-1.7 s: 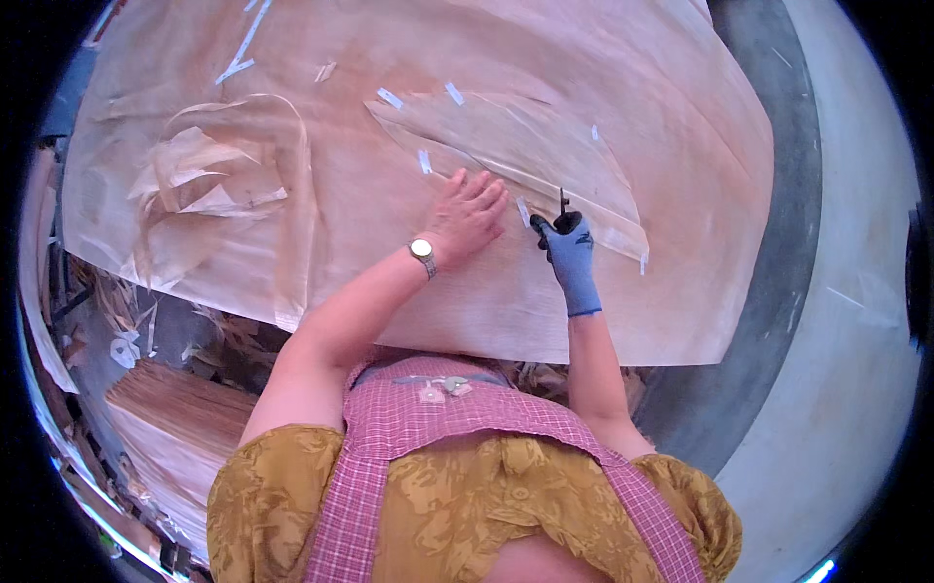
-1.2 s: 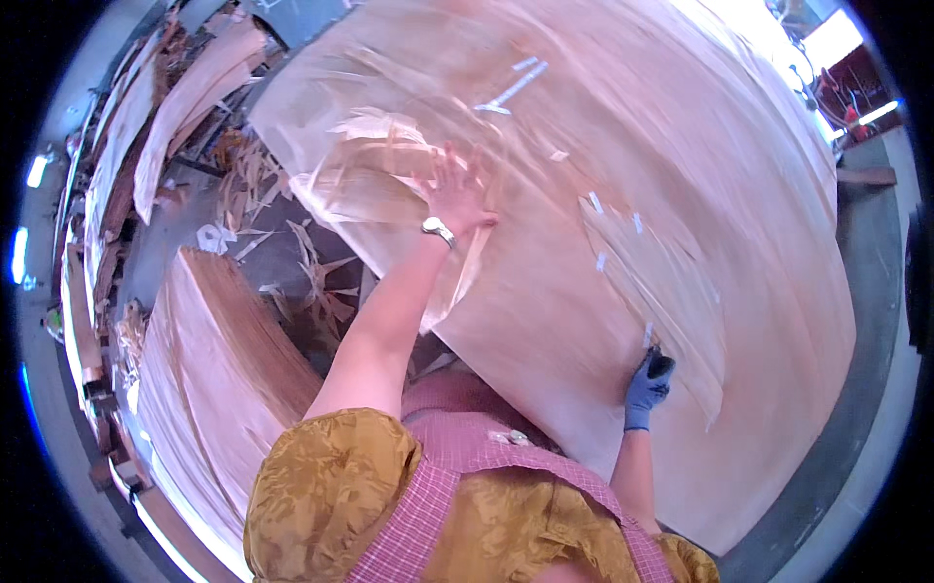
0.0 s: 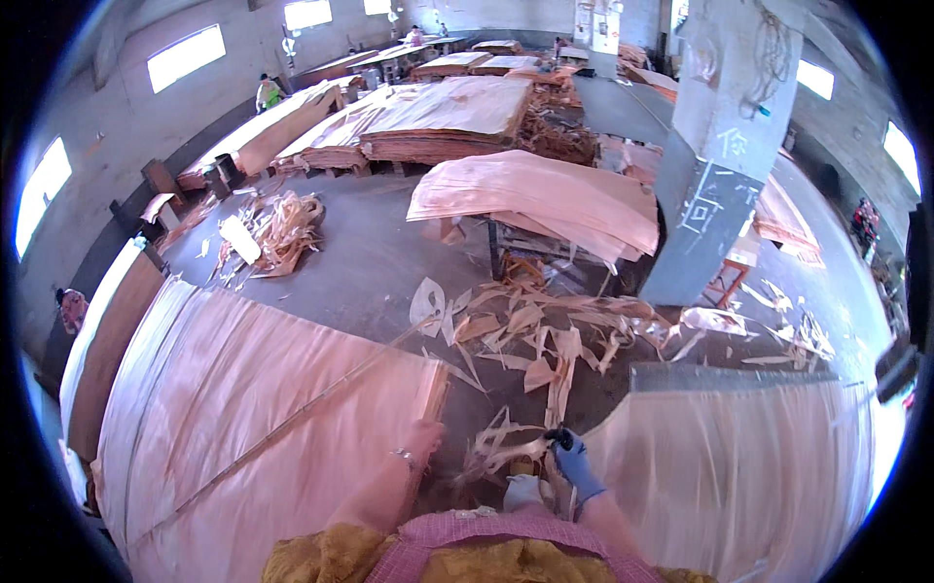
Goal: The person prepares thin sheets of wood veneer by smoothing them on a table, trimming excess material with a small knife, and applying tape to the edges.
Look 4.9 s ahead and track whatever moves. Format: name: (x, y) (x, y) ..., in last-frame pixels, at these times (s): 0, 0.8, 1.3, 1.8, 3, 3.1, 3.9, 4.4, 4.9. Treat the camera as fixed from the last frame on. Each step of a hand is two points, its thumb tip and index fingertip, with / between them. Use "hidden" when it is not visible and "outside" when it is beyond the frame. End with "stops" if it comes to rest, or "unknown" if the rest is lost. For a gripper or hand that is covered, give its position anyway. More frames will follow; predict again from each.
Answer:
small knife: (555, 437) (554, 306) (537, 258) (522, 263) hidden hidden hidden hidden hidden
long thin bamboo stick: (277, 431) (277, 431) (426, 389) hidden (669, 405) (700, 470) (684, 507) (698, 514) (659, 463)
large veneer sheet with taped patch: (715, 481) (715, 481) (715, 481) (715, 481) (715, 481) (715, 481) (715, 481) (765, 496) (717, 539)
left hand: (440, 425)/(439, 429) (393, 384)/(408, 392) (413, 334)/(423, 337) (424, 310)/(433, 313) (662, 347)/(658, 339) (681, 349)/(672, 342) (777, 431)/(797, 433) (780, 436)/(789, 442) (650, 503)/(648, 520)
right hand: (556, 447)/(548, 436) (557, 310)/(550, 309) (543, 260)/(535, 264) (529, 264)/(527, 268) (641, 311)/(644, 320) (664, 322)/(663, 333) (682, 398)/(679, 405) (679, 375)/(679, 380) (647, 399)/(638, 410)

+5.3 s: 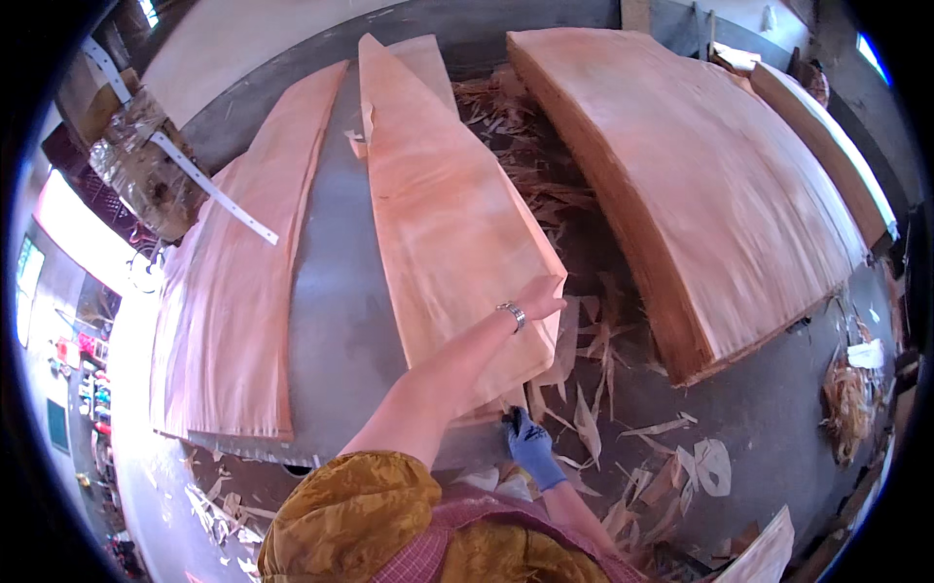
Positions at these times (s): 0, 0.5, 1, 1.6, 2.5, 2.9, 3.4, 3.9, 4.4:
small knife: hidden hidden (536, 429) (810, 319) (870, 239) (858, 225) (845, 241) (829, 244) (835, 250)
large veneer sheet with taped patch: (452, 233) (447, 228) (440, 215) (687, 191) (784, 165) (791, 161) (783, 170) (772, 177) (774, 179)
left hand: (565, 302)/(559, 281) (542, 295)/(542, 290) (420, 306)/(426, 302) (556, 356)/(552, 382) (686, 289)/(687, 290) (710, 278)/(708, 282) (707, 303)/(705, 305) (702, 301)/(703, 302) (707, 310)/(707, 311)
right hand: (508, 422)/(516, 412) (498, 425)/(523, 396) (543, 364)/(538, 374) (812, 289)/(818, 310) (863, 223)/(864, 232) (855, 222)/(856, 229) (842, 240)/(842, 246) (827, 245)/(827, 251) (832, 251)/(832, 257)

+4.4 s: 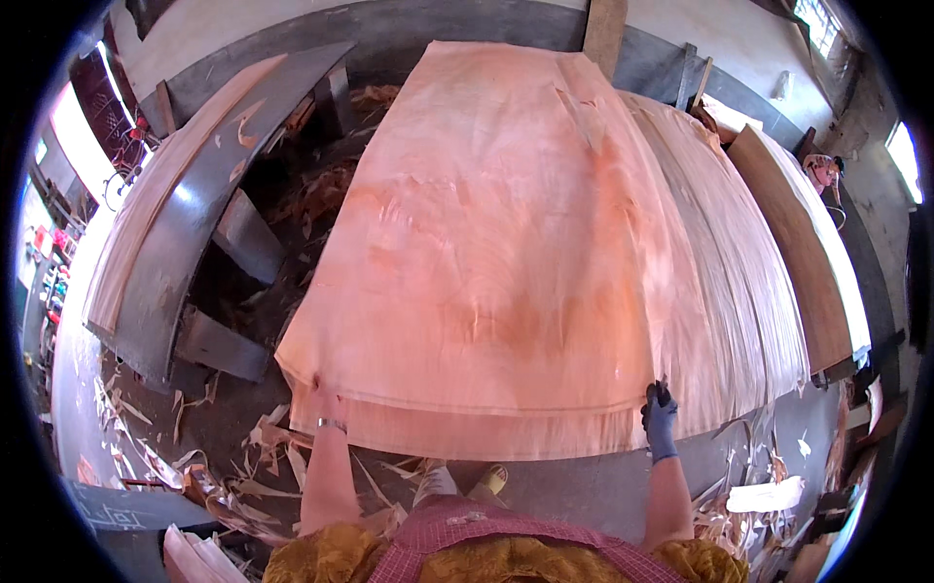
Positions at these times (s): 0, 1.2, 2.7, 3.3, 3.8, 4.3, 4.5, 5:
large veneer sheet with taped patch: (482, 240) (479, 344) (479, 368) (470, 355) (474, 350) (482, 378) (475, 379) (489, 374)
left hand: (318, 371)/(327, 373) (334, 402)/(335, 405) (327, 427)/(328, 433) (338, 432)/(343, 441) (329, 431)/(332, 432) (327, 431)/(327, 430) (324, 434)/(321, 431) (343, 431)/(348, 431)
right hand: (652, 386)/(650, 395) (644, 411)/(655, 400) (651, 437)/(662, 426) (652, 437)/(663, 428) (648, 440)/(658, 430) (668, 441)/(677, 431) (644, 444)/(655, 434) (631, 450)/(650, 437)

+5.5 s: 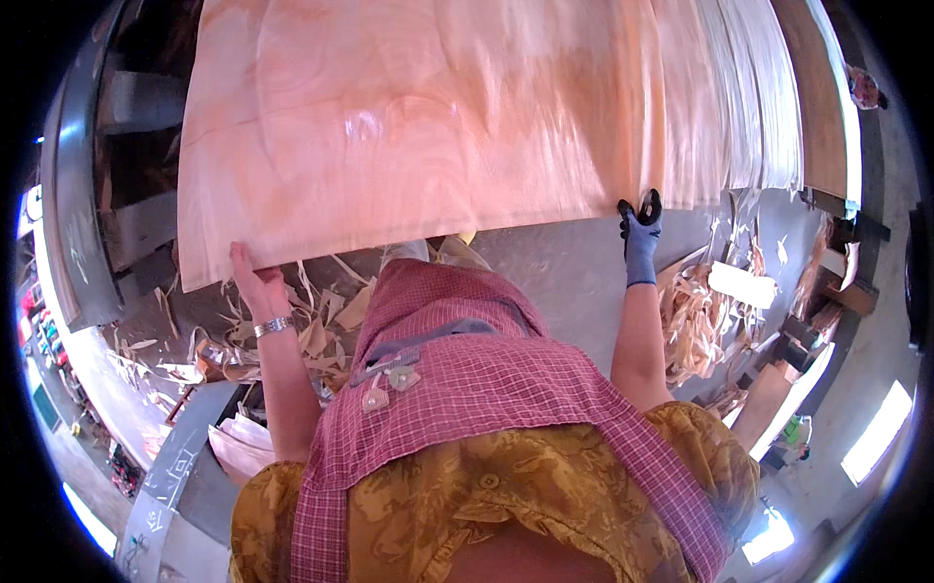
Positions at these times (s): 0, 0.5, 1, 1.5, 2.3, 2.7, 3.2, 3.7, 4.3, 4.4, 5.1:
long thin bamboo stick: hidden hidden hidden hidden hidden hidden hidden (642, 200) (728, 137) (725, 205) outside
large veneer sheet with taped patch: (423, 117) (440, 98) (435, 98) (428, 94) (385, 64) (386, 61) outside outside outside outside outside
left hand: (236, 242)/(248, 237) (288, 224)/(299, 216) (290, 205)/(299, 198) (288, 205)/(293, 201) (270, 221)/(280, 221) (275, 213)/(282, 217) (279, 212)/(292, 215) (293, 203)/(299, 199) (299, 203)/(304, 199) (300, 203)/(305, 199) (324, 263)/(328, 261)
right hand: (621, 204)/(650, 192) (617, 190)/(634, 180) (616, 173)/(633, 164) (613, 172)/(631, 162) (617, 172)/(637, 162) (617, 175)/(636, 164) (618, 183)/(642, 176) (634, 219)/(638, 231) (702, 286)/(704, 294) (713, 285)/(714, 293) (717, 26)/(717, 35)

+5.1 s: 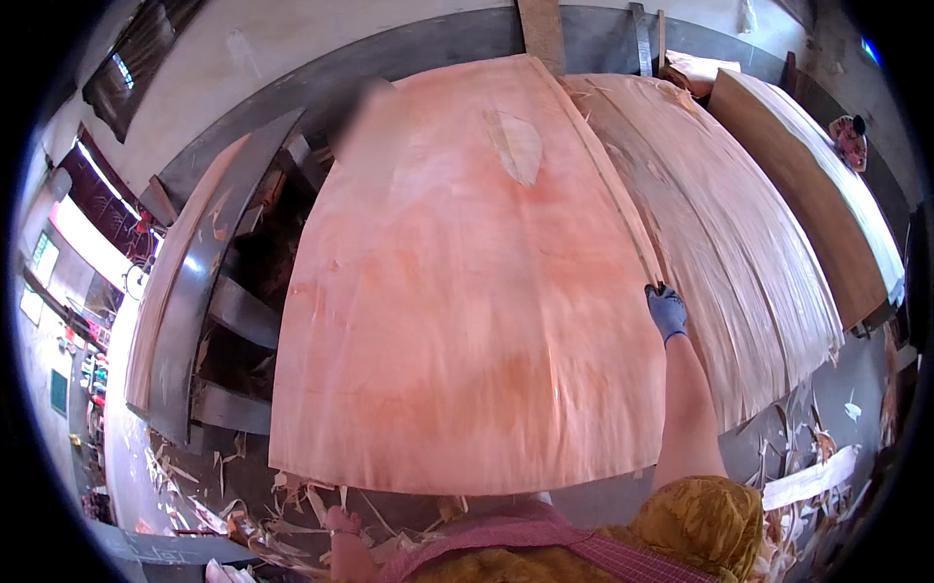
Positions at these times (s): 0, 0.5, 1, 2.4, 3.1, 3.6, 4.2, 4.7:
small knife: hidden hidden hidden (158, 409) (147, 407) (131, 377) (114, 367) (115, 386)
long thin bamboo stick: (613, 187) (619, 199) (528, 209) (129, 354) (124, 372) (121, 346) hidden hidden
large plain veneer sheet: (172, 255) (172, 255) (172, 255) (172, 255) (172, 255) (123, 350) (115, 344) (113, 347)
left hand: (338, 505)/(341, 505) (345, 522)/(349, 524) (326, 529)/(330, 533) (179, 493)/(183, 496) (129, 428)/(130, 433) (127, 399)/(128, 404) (126, 401)/(128, 403) (119, 397)/(120, 399)
right hand: (651, 287)/(661, 292) (658, 304)/(670, 307) (588, 357)/(596, 367) (151, 396)/(154, 397) (140, 399)/(145, 387) (128, 383)/(133, 374) (113, 374)/(115, 364) (114, 385)/(116, 384)

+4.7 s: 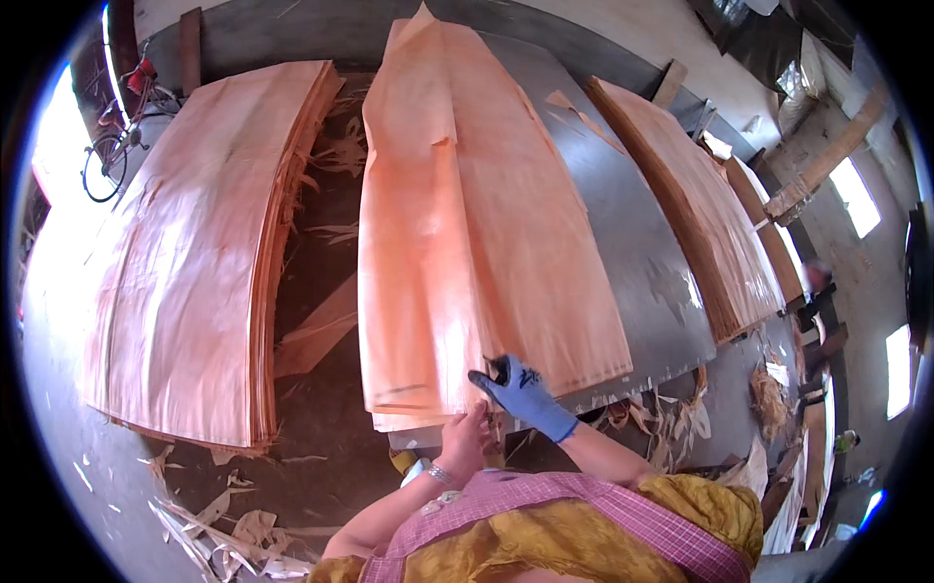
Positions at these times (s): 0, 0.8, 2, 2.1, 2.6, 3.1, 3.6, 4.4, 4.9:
small knife: (492, 367) (685, 311) (671, 381) (671, 381) (677, 356) (668, 359) hidden hidden (620, 386)
long thin bamboo stick: hidden hidden hidden hidden hidden hidden (701, 341) (614, 310) (563, 288)
large plain veneer sheet: (452, 233) (560, 239) (566, 244) (576, 242) (592, 223) (587, 231) (603, 234) (656, 257) (651, 267)
left hand: (479, 402)/(486, 409) (402, 473)/(412, 442) (450, 440)/(461, 441) (461, 440)/(474, 443) (465, 388)/(470, 390) (487, 369)/(485, 373) (521, 368)/(519, 379) (510, 381)/(517, 387) (525, 373)/(523, 380)
right hand: (478, 370)/(498, 361) (681, 292)/(680, 297) (664, 370)/(666, 364) (664, 373)/(665, 367) (673, 341)/(670, 352) (666, 355)/(666, 363) (701, 399)/(702, 404) (656, 373)/(654, 375) (625, 388)/(618, 385)

